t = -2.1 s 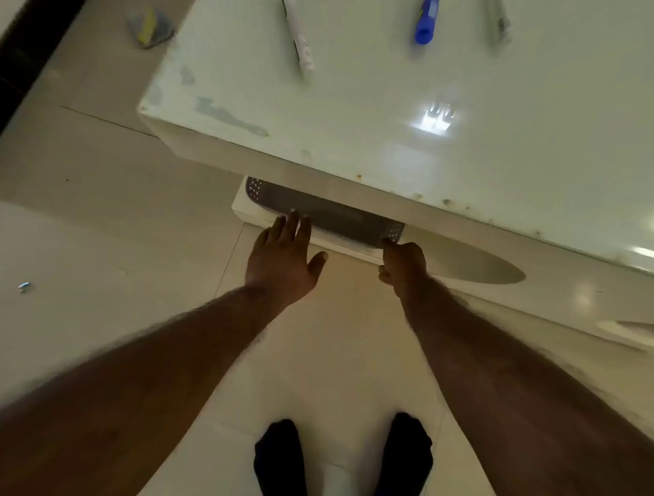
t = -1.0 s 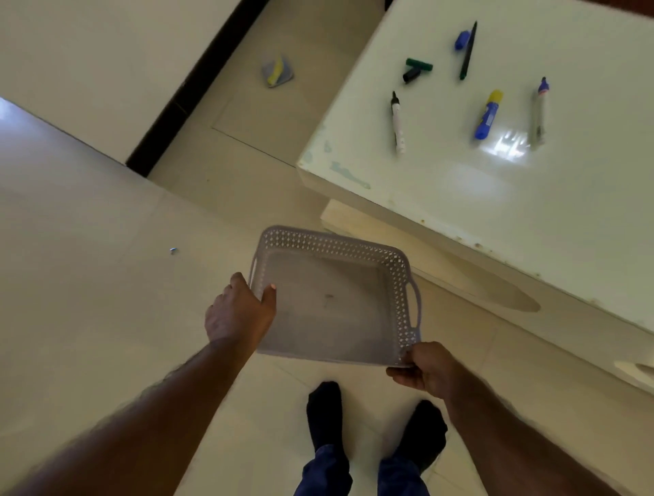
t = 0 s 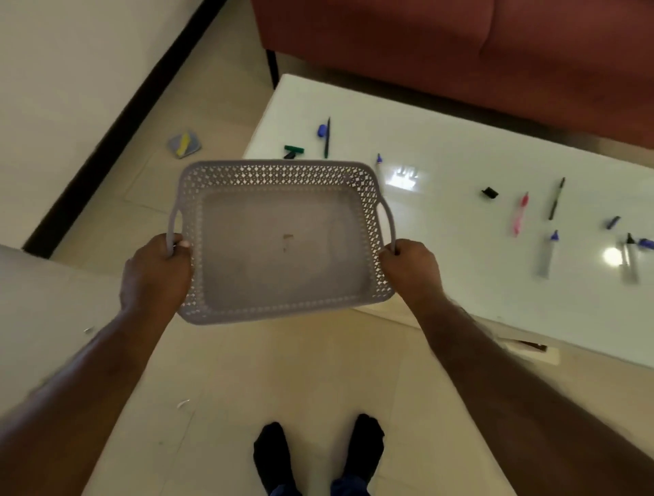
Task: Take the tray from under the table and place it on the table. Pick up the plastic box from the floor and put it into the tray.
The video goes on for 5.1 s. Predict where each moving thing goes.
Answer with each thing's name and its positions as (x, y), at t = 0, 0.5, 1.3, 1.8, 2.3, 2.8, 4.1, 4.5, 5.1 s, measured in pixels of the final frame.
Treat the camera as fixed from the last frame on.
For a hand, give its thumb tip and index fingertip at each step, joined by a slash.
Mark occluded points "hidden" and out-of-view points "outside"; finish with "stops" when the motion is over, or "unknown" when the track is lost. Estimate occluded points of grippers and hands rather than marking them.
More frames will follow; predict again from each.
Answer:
gray perforated plastic tray: (285, 242) (420, 238) (433, 242) (433, 240) (436, 238) (457, 230) stops
left hand: (185, 244)/(187, 241) (358, 231)/(355, 222) (385, 234)/(375, 216) (385, 236)/(375, 219) (392, 233)/(370, 203) (405, 224)/(374, 186) unknown
right hand: (388, 254)/(383, 260) (521, 273)/(513, 270) (535, 280)/(529, 274) (539, 276)/(535, 270) (537, 269)/(554, 263) (505, 254)/(523, 233) unknown

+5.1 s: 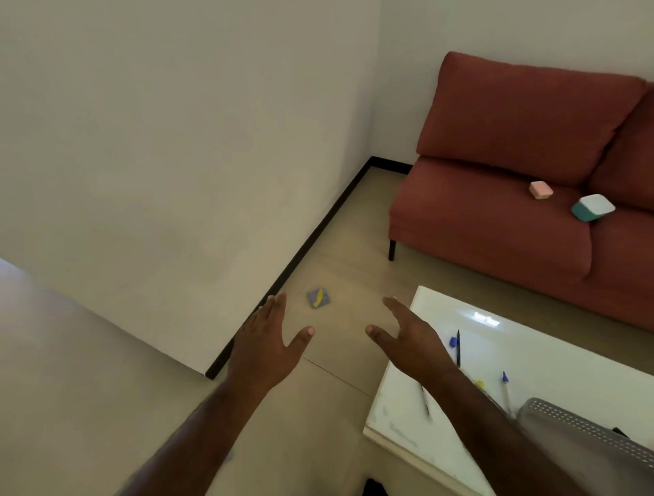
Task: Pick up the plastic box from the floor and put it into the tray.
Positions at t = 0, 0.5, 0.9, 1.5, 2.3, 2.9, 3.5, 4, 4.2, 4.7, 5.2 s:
clear plastic box with gray-blue lid and yellow label: (319, 298) (319, 298) (319, 298) (319, 298) (319, 298) (319, 298) (319, 296) (326, 270) (336, 239) (368, 131) (420, 58)
left hand: (313, 326)/(279, 288) (300, 264)/(282, 241) (278, 213)/(271, 193) (315, 186)/(308, 173) (326, 209)/(321, 199) (317, 282)/(315, 272) (316, 297)/(310, 293) (324, 262)/(316, 266) (333, 230)/(327, 237) (361, 123)/(358, 130) (399, 30)/(407, 53)
right hand: (368, 325)/(384, 297) (350, 271)/(371, 253) (319, 222)/(343, 206) (345, 194)/(362, 187) (338, 214)/(350, 211) (323, 286)/(333, 285) (319, 296)/(328, 298) (329, 266)/(334, 269) (341, 235)/(346, 239) (372, 128)/(380, 128) (421, 79)/(440, 47)

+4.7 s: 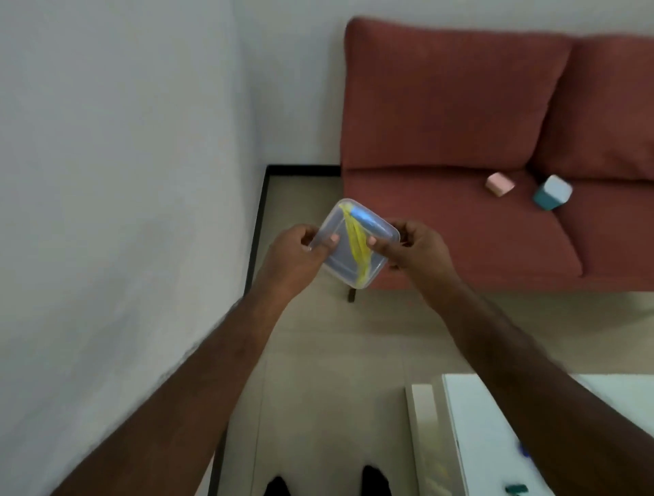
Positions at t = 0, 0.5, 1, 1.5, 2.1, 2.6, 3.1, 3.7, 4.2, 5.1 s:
clear plastic box with gray-blue lid and yellow label: (355, 243) (644, 153) outside outside outside outside outside outside outside outside
left hand: (336, 232)/(325, 239) (602, 74)/(551, 130) outside outside outside outside outside outside outside outside
right hand: (368, 243)/(375, 231) (620, 211)/outside outside outside outside outside outside outside outside outside

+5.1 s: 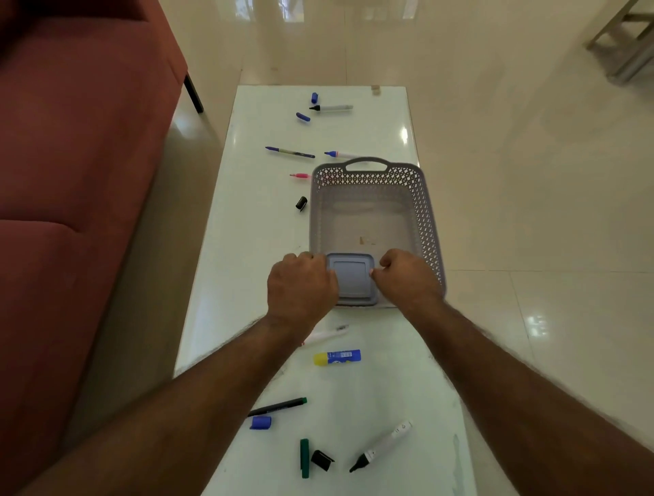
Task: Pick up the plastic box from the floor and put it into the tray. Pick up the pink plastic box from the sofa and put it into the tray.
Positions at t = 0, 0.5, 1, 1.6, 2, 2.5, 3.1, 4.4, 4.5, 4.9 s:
left hand: (328, 268)/(317, 273) (241, 299)/(215, 259) unknown
right hand: (373, 268)/(383, 263) (341, 248)/(352, 228) unknown

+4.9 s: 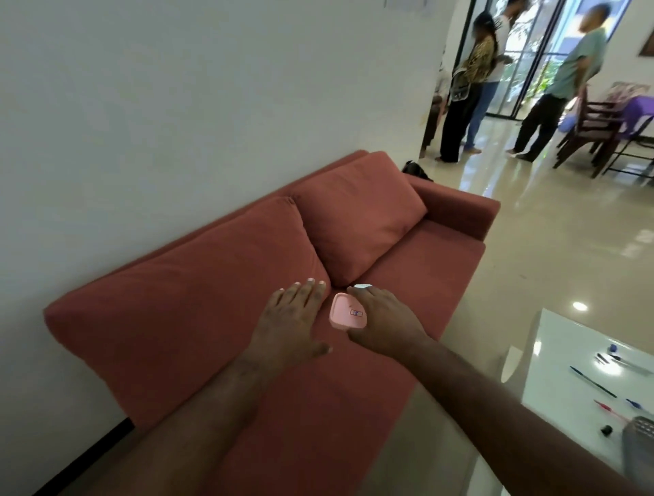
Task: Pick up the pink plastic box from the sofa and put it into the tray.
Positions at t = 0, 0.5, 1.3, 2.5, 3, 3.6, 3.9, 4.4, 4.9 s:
small pink plastic box: (348, 312) (496, 358) outside outside outside outside outside outside outside
left hand: (334, 341)/(322, 275) (496, 391)/(475, 320) outside outside outside outside outside outside outside
right hand: (348, 329)/(348, 285) (489, 377)/(489, 314) outside outside outside outside outside outside outside

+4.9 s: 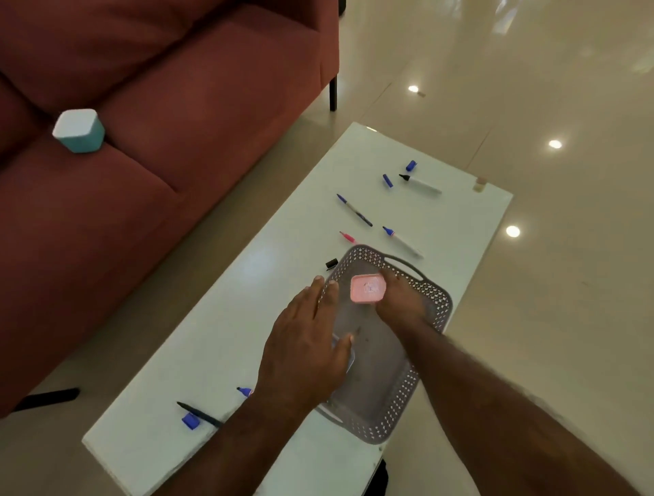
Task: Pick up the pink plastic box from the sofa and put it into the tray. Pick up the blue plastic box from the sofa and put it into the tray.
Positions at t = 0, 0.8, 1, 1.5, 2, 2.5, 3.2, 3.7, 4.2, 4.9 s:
small pink plastic box: (368, 288) (360, 268) (361, 268) (357, 268) stops
left hand: (351, 334)/(332, 282) (348, 313)/(326, 264) (345, 318)/(324, 269) (334, 327)/(313, 276) (254, 367)/(234, 308) outside unknown
right hand: (382, 298)/(381, 271) (366, 293)/(361, 271) (364, 292)/(361, 271) (350, 290)/(359, 271) (332, 319)/(348, 291) outside unknown

